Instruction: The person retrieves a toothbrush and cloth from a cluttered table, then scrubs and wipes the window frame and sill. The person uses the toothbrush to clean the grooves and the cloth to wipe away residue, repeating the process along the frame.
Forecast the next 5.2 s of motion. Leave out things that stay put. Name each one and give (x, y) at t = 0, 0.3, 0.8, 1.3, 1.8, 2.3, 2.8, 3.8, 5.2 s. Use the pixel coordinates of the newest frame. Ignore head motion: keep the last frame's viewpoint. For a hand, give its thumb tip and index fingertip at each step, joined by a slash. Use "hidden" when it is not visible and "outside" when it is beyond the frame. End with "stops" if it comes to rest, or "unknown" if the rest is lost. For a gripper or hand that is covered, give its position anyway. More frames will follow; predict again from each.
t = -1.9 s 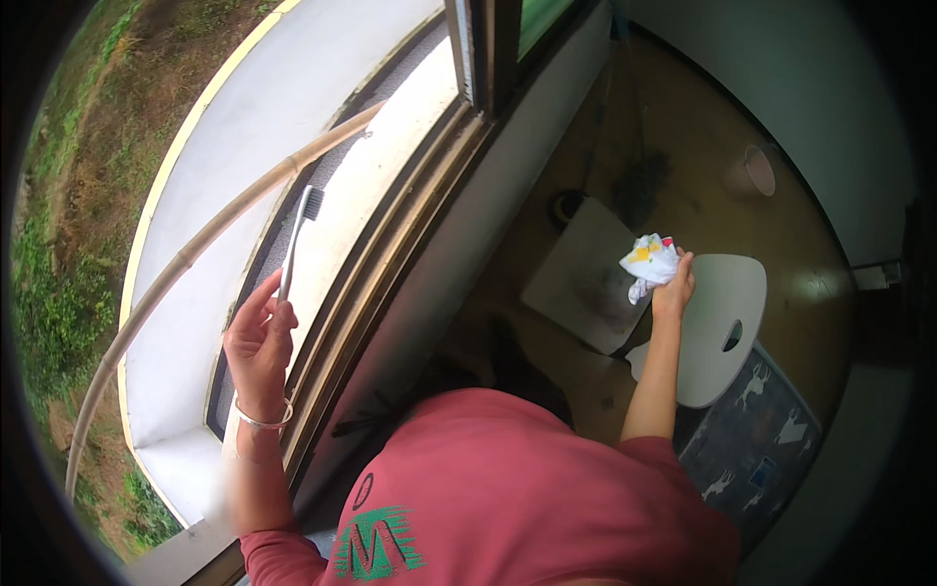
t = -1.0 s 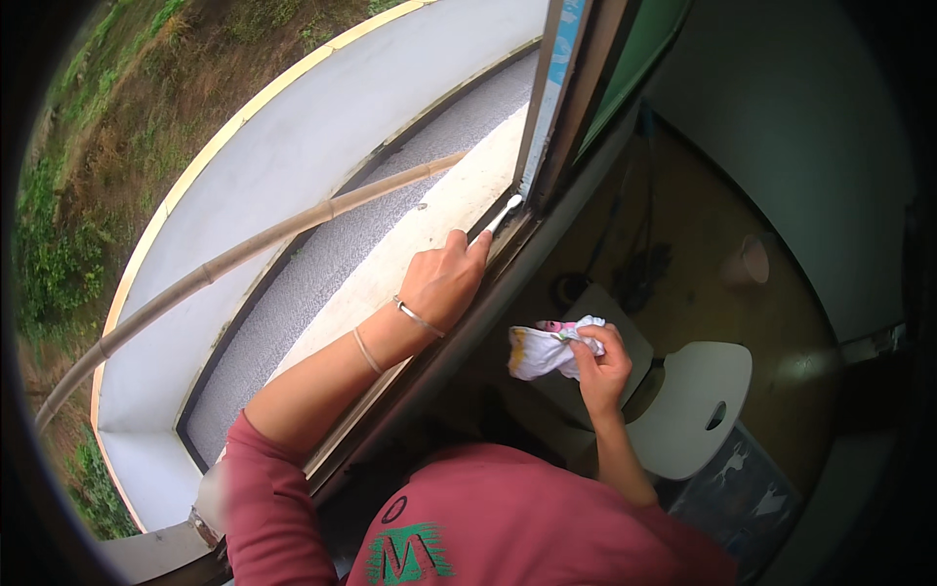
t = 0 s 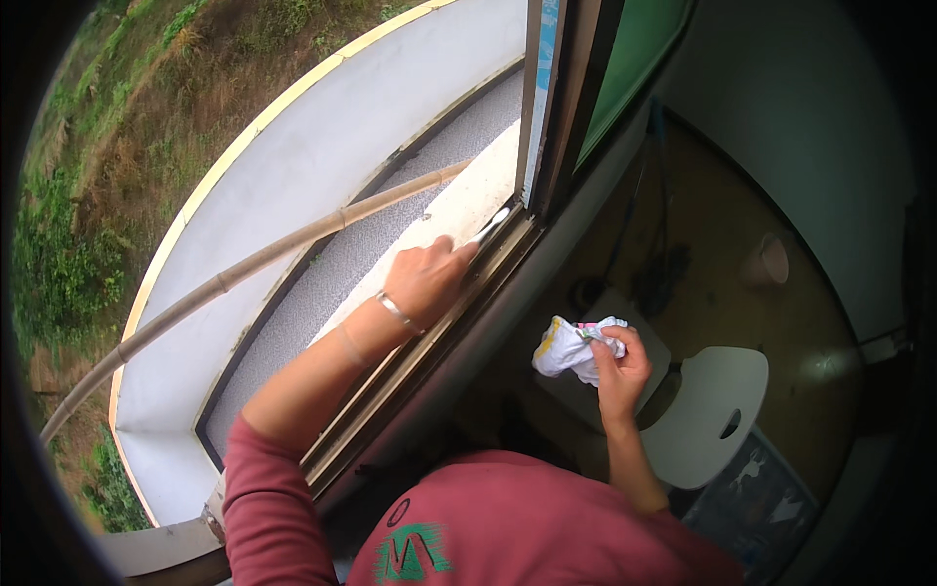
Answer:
white toothbrush: (482, 234) (381, 261) (424, 305) (362, 324) (451, 279) (348, 361) (497, 264) (471, 262) (311, 465)
white patterned cloth: (575, 349) (582, 346) (585, 344) (597, 345) (586, 334) (580, 325) (588, 331) (570, 315) (616, 329)
left hand: (448, 268)/(469, 255) (354, 303)/(376, 288) (414, 341)/(418, 325) (339, 363)/(363, 338) (416, 320)/(442, 293) (335, 407)/(354, 382) (469, 303)/(488, 271) (431, 298)/(452, 275) (296, 463)/(312, 451)
right hand: (596, 347)/(605, 335) (601, 345)/(611, 335) (603, 345)/(613, 336) (612, 342)/(621, 333) (606, 328)/(616, 317) (606, 321)/(615, 310) (609, 326)/(620, 315) (601, 313)/(612, 301) (650, 321)/(661, 311)

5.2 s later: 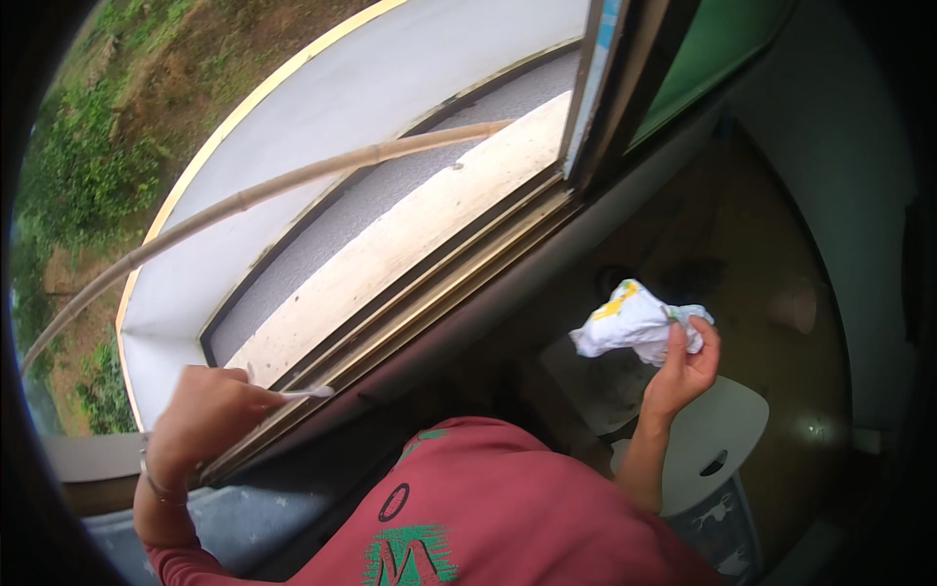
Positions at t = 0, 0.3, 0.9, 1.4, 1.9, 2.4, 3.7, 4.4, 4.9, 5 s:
white toothbrush: (287, 396) (435, 307) (507, 197) (499, 205) (367, 302) (227, 398) (290, 403) (199, 472) (206, 448) (237, 428)
white patterned cloth: (637, 324) (596, 288) (543, 267) (546, 262) (497, 259) (490, 247) (425, 274) (432, 271) stops
left hand: (272, 391)/(292, 381) (399, 342)/(424, 316) (470, 236)/(490, 216) (464, 249)/(491, 218) (341, 345)/(359, 315) (229, 424)/(232, 410) (277, 431)/(284, 416) (203, 485)/(207, 471) (203, 465)/(206, 457) (224, 447)/(228, 440)
right hand: (673, 325)/(687, 317) (644, 298)/(661, 288) (552, 278)/(564, 266) (565, 266)/(575, 253) (508, 251)/(506, 242) (477, 242)/(467, 233) (406, 261)/(393, 251) (412, 265)/(396, 256) stops

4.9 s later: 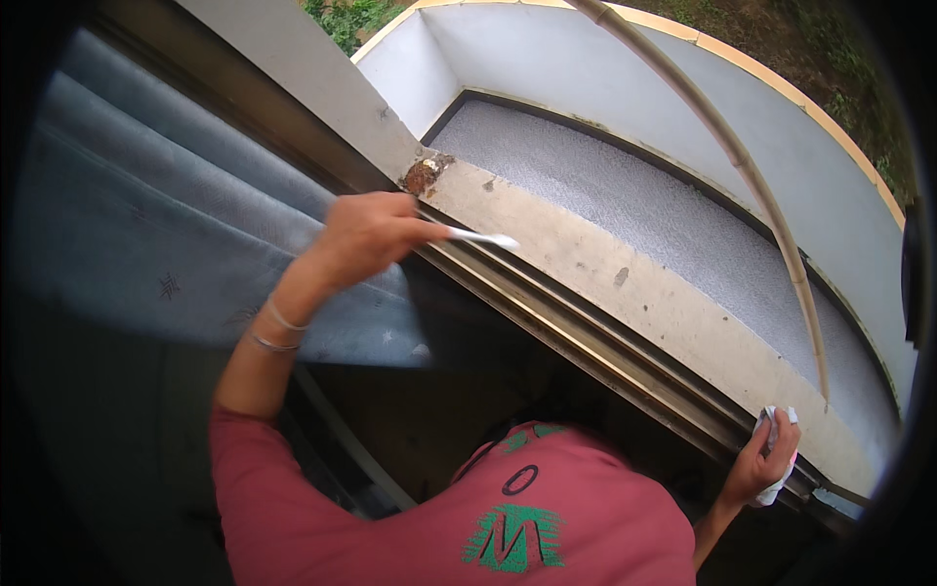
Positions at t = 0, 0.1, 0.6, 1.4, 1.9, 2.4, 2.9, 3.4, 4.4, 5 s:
white toothbrush: (460, 234) (524, 275) (436, 227) (396, 191) (390, 196) (384, 201) (378, 206) (376, 211) (381, 197) hidden
left hand: (428, 237)/(446, 240) (478, 259)/(494, 264) (394, 225)/(407, 221) (417, 222)/(417, 224) (402, 218)/(400, 219) (433, 245)/(422, 255) (366, 230)/(364, 234) (372, 232)/(376, 233) (371, 215)/(367, 221) (392, 213)/(391, 215)

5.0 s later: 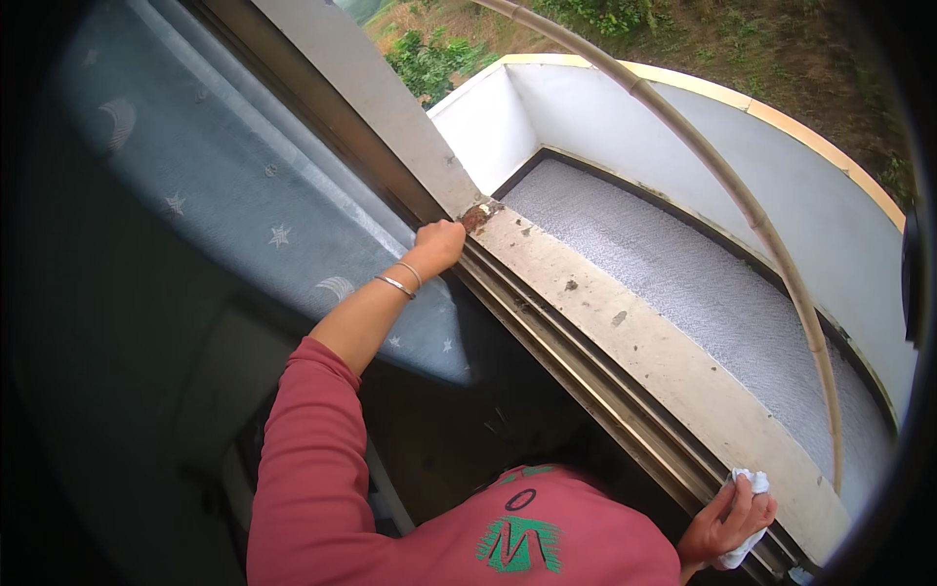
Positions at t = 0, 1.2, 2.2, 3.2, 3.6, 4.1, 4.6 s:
white toothbrush: hidden (460, 265) (534, 311) (443, 234) (449, 233) (457, 233) (609, 221)
left hand: (448, 243)/(447, 244) (456, 269)/(446, 275) (515, 303)/(524, 297) (423, 240)/(422, 243) (434, 223)/(433, 227) (452, 237)/(442, 246) (593, 248)/(577, 248)

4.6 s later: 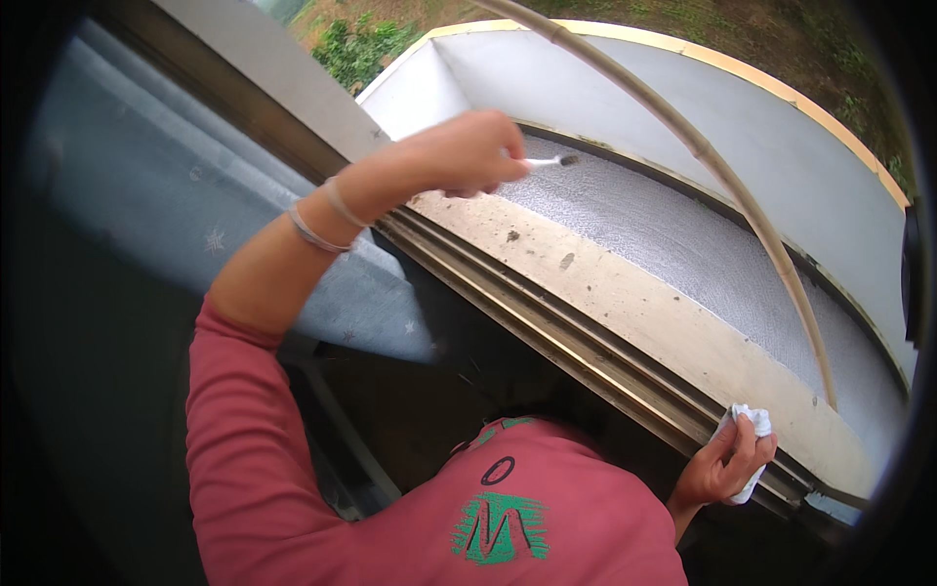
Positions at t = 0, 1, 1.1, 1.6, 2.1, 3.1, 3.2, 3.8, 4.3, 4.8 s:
white toothbrush: (533, 163) (425, 192) (421, 178) (374, 184) (362, 174) (382, 201) (383, 201) (392, 200) (461, 240) (489, 251)
left hand: (521, 191)/(505, 195) (418, 197)/(430, 195) (414, 186)/(423, 183) (374, 194)/(373, 194) (353, 185)/(352, 182) (368, 210)/(367, 214) (382, 216)/(383, 219) (369, 202)/(365, 207) (441, 225)/(425, 226) (471, 247)/(475, 240)

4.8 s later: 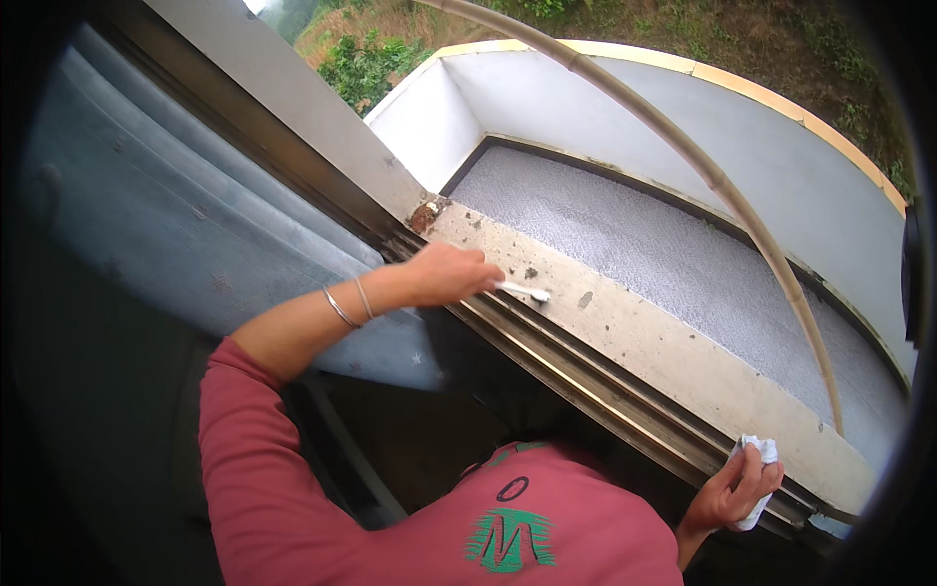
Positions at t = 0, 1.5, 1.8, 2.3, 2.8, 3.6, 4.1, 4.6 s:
white toothbrush: (507, 286) (449, 255) (364, 259) hidden hidden hidden (389, 236) hidden
white patterned cloth: (754, 476) (753, 450) (751, 456) (755, 471) stops
left hand: (489, 282)/(492, 274) (441, 273)/(438, 256) (359, 275)/(360, 266) (400, 265)/(400, 263) (382, 218)/(370, 228) (384, 256)/(383, 255) (378, 234)/(370, 250) (453, 303)/(446, 304)

